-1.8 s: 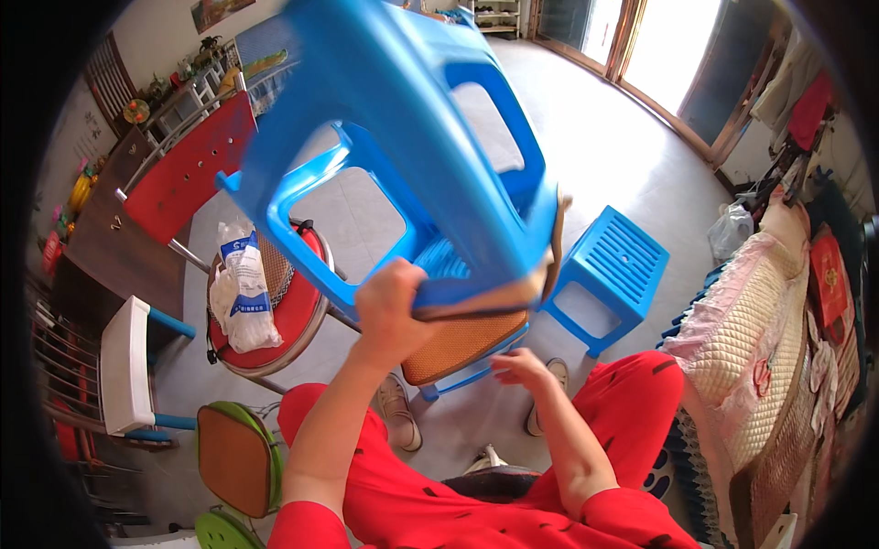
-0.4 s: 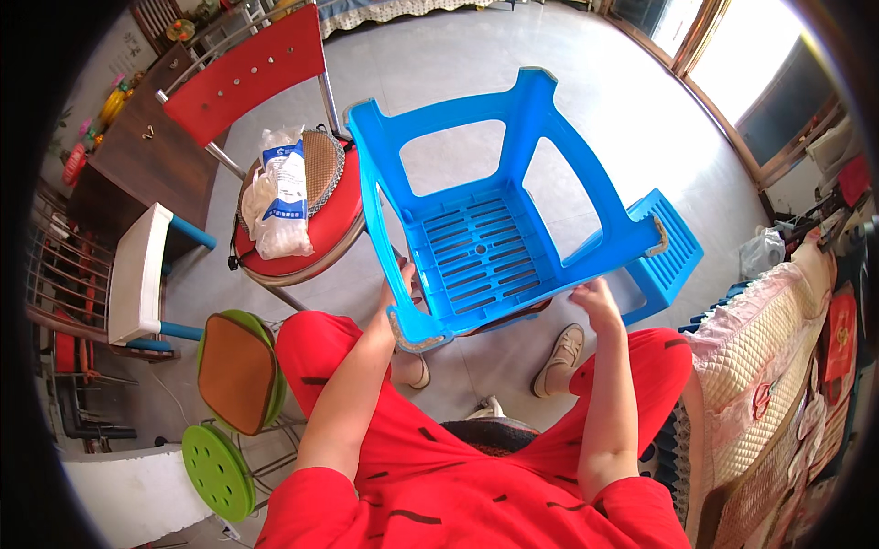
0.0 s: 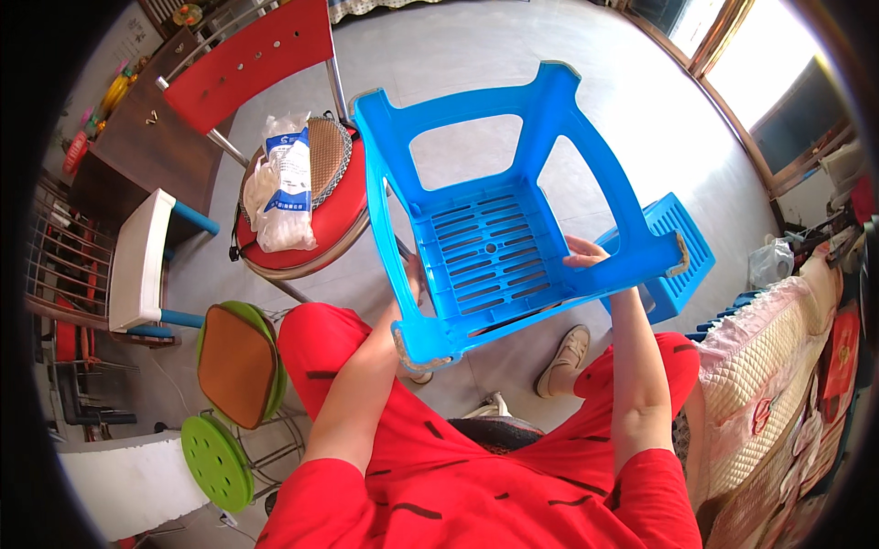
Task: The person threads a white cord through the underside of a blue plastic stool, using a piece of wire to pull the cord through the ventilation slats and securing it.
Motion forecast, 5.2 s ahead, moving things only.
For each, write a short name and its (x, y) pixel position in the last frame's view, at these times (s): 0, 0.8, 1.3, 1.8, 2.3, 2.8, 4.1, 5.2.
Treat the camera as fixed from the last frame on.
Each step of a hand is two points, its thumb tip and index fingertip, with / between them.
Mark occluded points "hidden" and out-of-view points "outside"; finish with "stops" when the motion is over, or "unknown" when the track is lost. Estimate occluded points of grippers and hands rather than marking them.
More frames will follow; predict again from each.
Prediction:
blue plastic stool with woven seat mat: (497, 226) (755, 261) (830, 361) (816, 343) (821, 358) (643, 260) (522, 234) (457, 236)
blue plastic stool with tied woven mat: (501, 324) (523, 194) (626, 237) (610, 235) (620, 242) (492, 235) (590, 284) (590, 284)
left hand: (421, 251)/(441, 256) (614, 281)/(584, 235) (677, 404)/(678, 340) (671, 388)/(663, 316) (672, 404)/(673, 335) (496, 259)/(503, 251) (440, 257)/(440, 260) (423, 265)/(421, 264)
right hand: (566, 257)/(559, 237) (656, 289)/(647, 277) (667, 316)/(658, 304) (669, 317)/(660, 304) (666, 320)/(657, 306) (635, 310)/(627, 297) (580, 261)/(566, 274) (565, 262)/(551, 260)

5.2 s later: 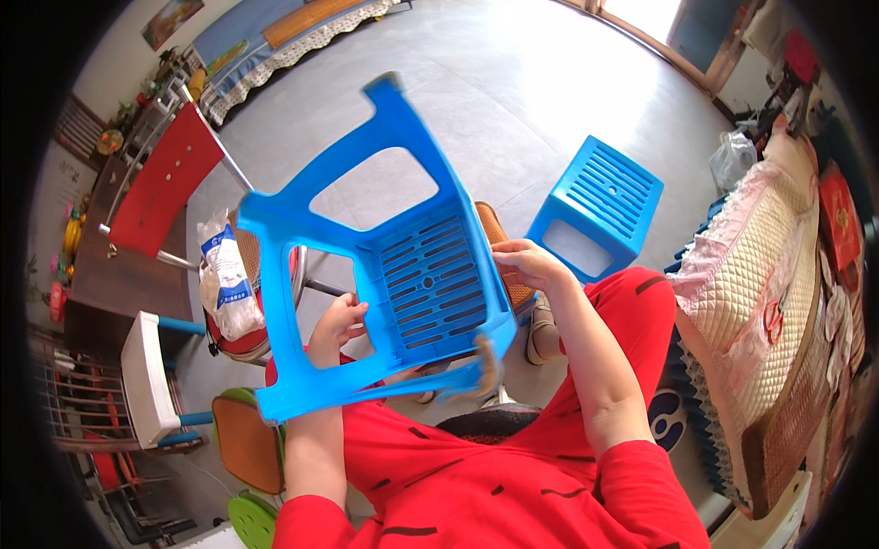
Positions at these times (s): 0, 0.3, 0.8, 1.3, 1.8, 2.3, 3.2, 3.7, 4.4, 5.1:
blue plastic stool with woven seat mat: (385, 268) (380, 272) (429, 262) (438, 264) (434, 261) (428, 265) (457, 248) (447, 251) stops
left hand: (369, 304)/(369, 303) (363, 306)/(361, 304) (369, 303)/(368, 299) (377, 302)/(376, 300) (375, 301)/(371, 302) (371, 309)/(369, 306) (394, 296)/(387, 292) (235, 256)/(211, 243) (237, 266)/(231, 256) (248, 161)/(251, 162)
right hand: (491, 253)/(481, 254) (485, 252)/(485, 250) (497, 249)/(495, 263) (505, 245)/(501, 259) (498, 248)/(499, 261) (492, 250)/(489, 261) (527, 251)/(534, 245) (572, 203)/(567, 198) (598, 175)/(591, 169) (655, 229)/(650, 223)

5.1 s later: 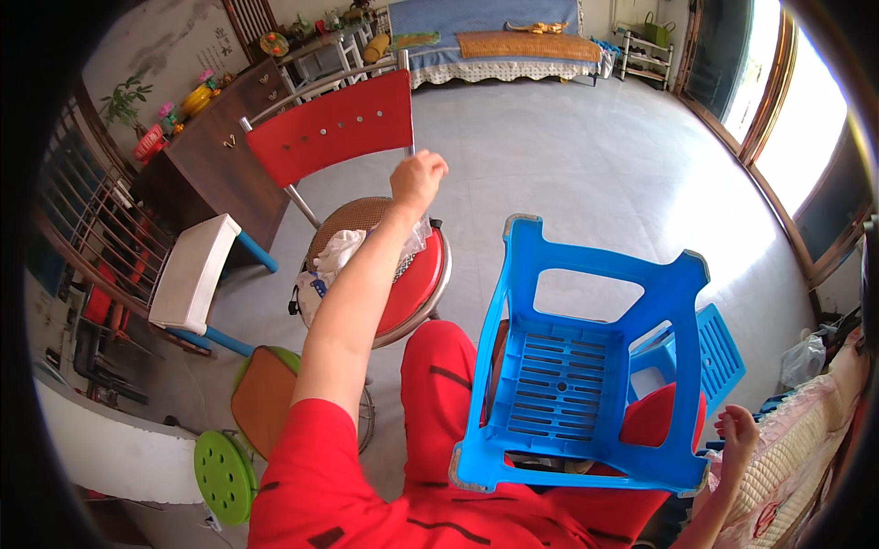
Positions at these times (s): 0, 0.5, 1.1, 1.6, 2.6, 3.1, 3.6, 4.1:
blue plastic stool with woven seat mat: (577, 364) (577, 364) (577, 364) (570, 378) (572, 376) (601, 383) (579, 386) (583, 393)
white zip tie: hidden (576, 232) (571, 379) (566, 331) (570, 359) (543, 378) (501, 369) (503, 356)
left hand: (440, 167)/(441, 170) (456, 118)/(469, 118) (420, 285)/(426, 286) (485, 369)/(491, 377) (490, 368)/(493, 371) (521, 380)/(521, 377) (488, 366)/(488, 365) (486, 345)/(496, 347)
right hand: (729, 416)/(728, 409) (761, 373)/(766, 351) (596, 361)/(586, 355) (519, 356)/(514, 347) (502, 367)/(505, 370) (521, 364)/(531, 375) (505, 362)/(514, 377) (517, 359)/(519, 368)

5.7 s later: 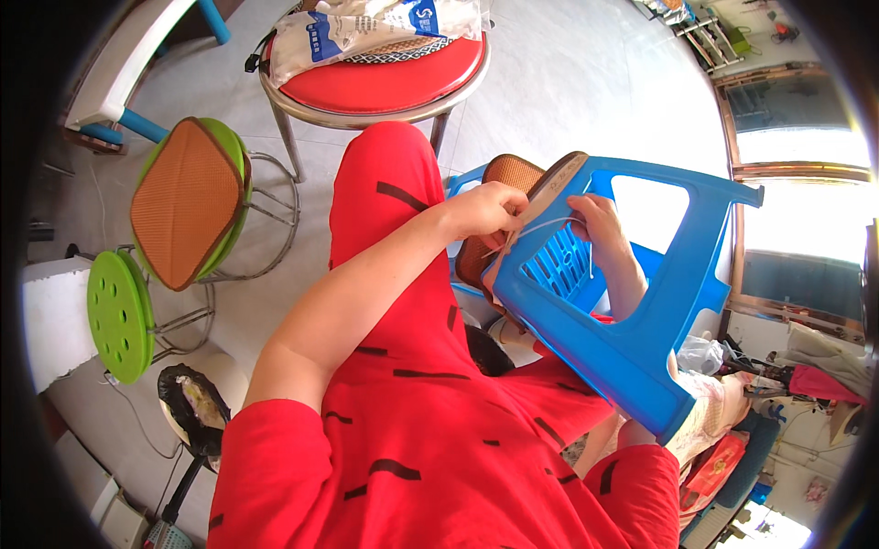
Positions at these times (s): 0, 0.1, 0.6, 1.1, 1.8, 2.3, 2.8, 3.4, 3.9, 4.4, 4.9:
blue plastic stool with woven seat mat: (611, 274) (612, 277) (606, 269) (604, 269) (593, 254) (595, 251) (603, 253) (605, 254) (594, 252) (596, 255) (601, 258)
white zip tie: (549, 222) (546, 228) (527, 236) (538, 187) (505, 181) (525, 192) (558, 201) (566, 206) (545, 212) (554, 208) (578, 201)
left hand: (527, 225)/(527, 226) (520, 225)/(522, 229) (475, 264)/(475, 256) (466, 245)/(476, 246) (483, 251)/(500, 251) (520, 200)/(533, 201) (516, 189)/(536, 185) (515, 194)/(538, 184) (514, 205)/(525, 199) (521, 148)/(532, 153) (569, 193)/(573, 197)
right hand: (572, 199)/(564, 212) (572, 199)/(563, 211) (557, 192)/(549, 204) (557, 194)/(549, 208) (541, 196)/(542, 203) (548, 193)/(548, 214) (600, 214)/(599, 214) (604, 218)/(603, 219) (568, 214)/(568, 220) (573, 222)/(573, 228) (592, 209)/(586, 206)

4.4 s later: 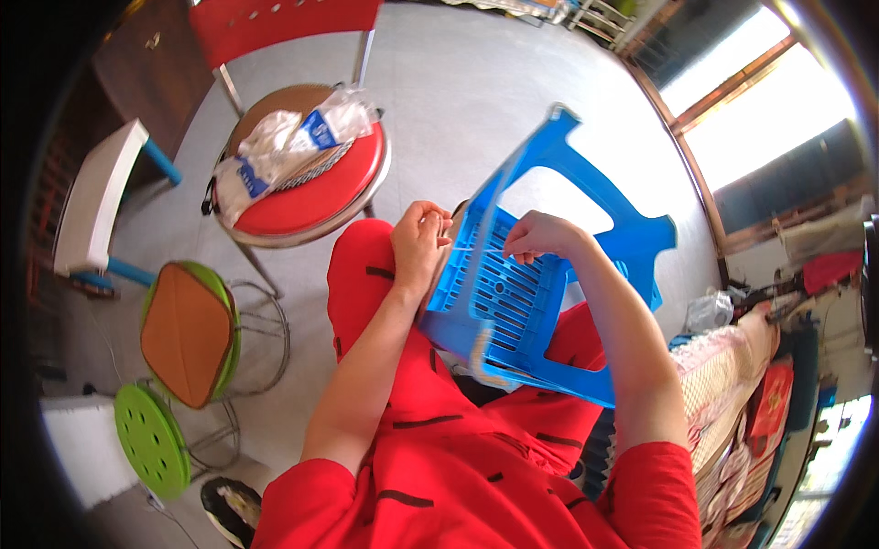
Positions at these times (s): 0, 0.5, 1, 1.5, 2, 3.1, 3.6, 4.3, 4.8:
white zip tie: (483, 250) (501, 235) (495, 232) (497, 242) (492, 243) (500, 229) (496, 232) stops
left hand: (434, 212)/(444, 212) (488, 232)/(495, 233) (485, 235)/(485, 237) (493, 243)/(488, 249) (488, 243)/(482, 251) (471, 216)/(473, 217) (471, 204)/(470, 211) (498, 241)/(494, 244) (495, 241)/(489, 246)
right hand: (506, 255)/(510, 260) (516, 236)/(511, 235) (507, 231)/(504, 232) (506, 240)/(502, 242) (502, 243)/(501, 247) (522, 222)/(515, 221) (505, 227)/(498, 225) (497, 237)/(490, 233) (499, 238)/(493, 237)

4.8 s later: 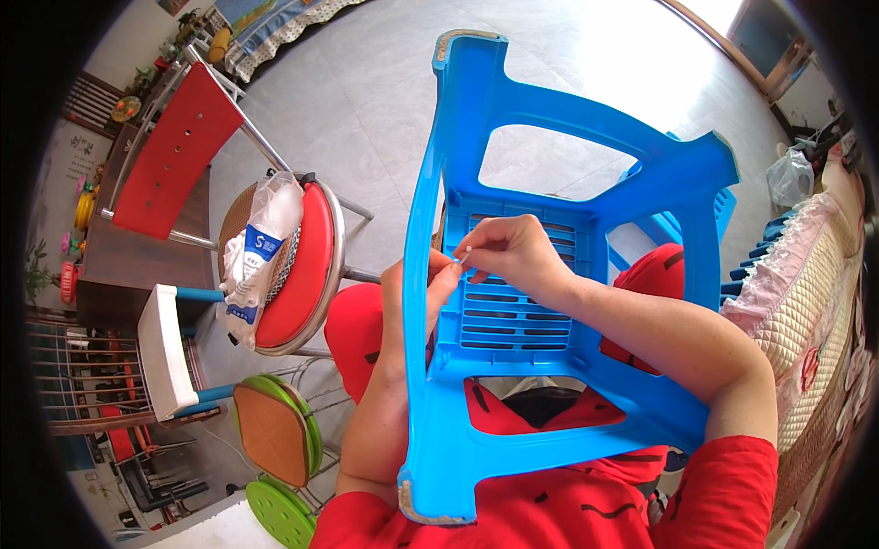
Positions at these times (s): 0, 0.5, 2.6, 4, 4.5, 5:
right hand: (466, 256)/(461, 257) (469, 254)/(465, 254) (476, 258)/(472, 258) (462, 266)/(460, 265) (464, 274)/(466, 268) (464, 273)/(469, 274)

